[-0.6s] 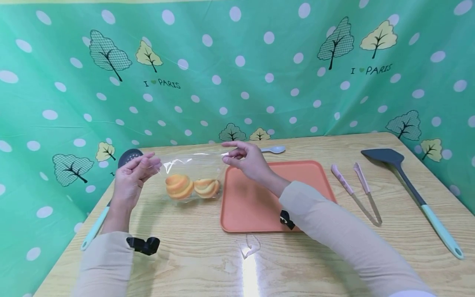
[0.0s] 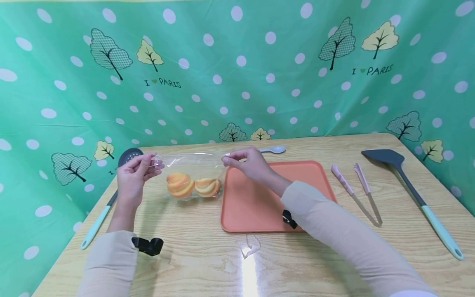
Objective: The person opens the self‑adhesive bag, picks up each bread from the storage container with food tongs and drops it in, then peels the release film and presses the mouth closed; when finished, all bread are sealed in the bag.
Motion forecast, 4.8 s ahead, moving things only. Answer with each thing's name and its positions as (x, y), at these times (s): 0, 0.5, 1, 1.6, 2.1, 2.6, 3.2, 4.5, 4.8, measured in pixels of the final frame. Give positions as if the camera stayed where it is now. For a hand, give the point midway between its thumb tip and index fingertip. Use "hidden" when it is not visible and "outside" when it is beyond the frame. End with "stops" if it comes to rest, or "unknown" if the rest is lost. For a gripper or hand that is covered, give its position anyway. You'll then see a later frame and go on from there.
left hand: (148, 155) (142, 149) (150, 152) (163, 148) (176, 149) (177, 148) (169, 144) (162, 139) (157, 139)
right hand: (219, 160) (216, 161) (221, 155) (186, 152) (178, 162) (187, 168) (212, 176) (236, 180) (231, 171)

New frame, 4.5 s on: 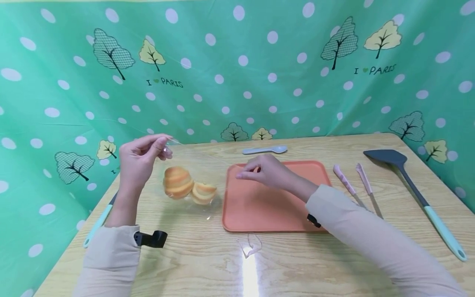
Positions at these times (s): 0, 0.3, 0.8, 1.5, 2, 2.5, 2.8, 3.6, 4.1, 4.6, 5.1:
clear plastic bag with two bread rolls: (190, 181) (192, 179) (183, 184) (187, 188) (188, 186) (191, 186) (192, 189) (191, 194) (190, 196) stops
left hand: (164, 138) (158, 139) (138, 151) (148, 147) (152, 150) (160, 155) (166, 162) (184, 168) (209, 177) stops
right hand: (237, 180) (232, 170) (218, 179) (212, 164) (212, 156) (218, 159) (219, 166) (207, 189) (206, 215) (205, 224) (202, 228)

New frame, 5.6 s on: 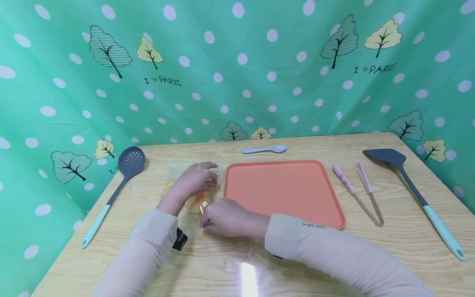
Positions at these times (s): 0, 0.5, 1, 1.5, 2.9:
left hand: (211, 186) (212, 174) (179, 176) (178, 183) (192, 164)
right hand: (201, 232) (196, 226) (205, 195) (207, 191) (250, 155)

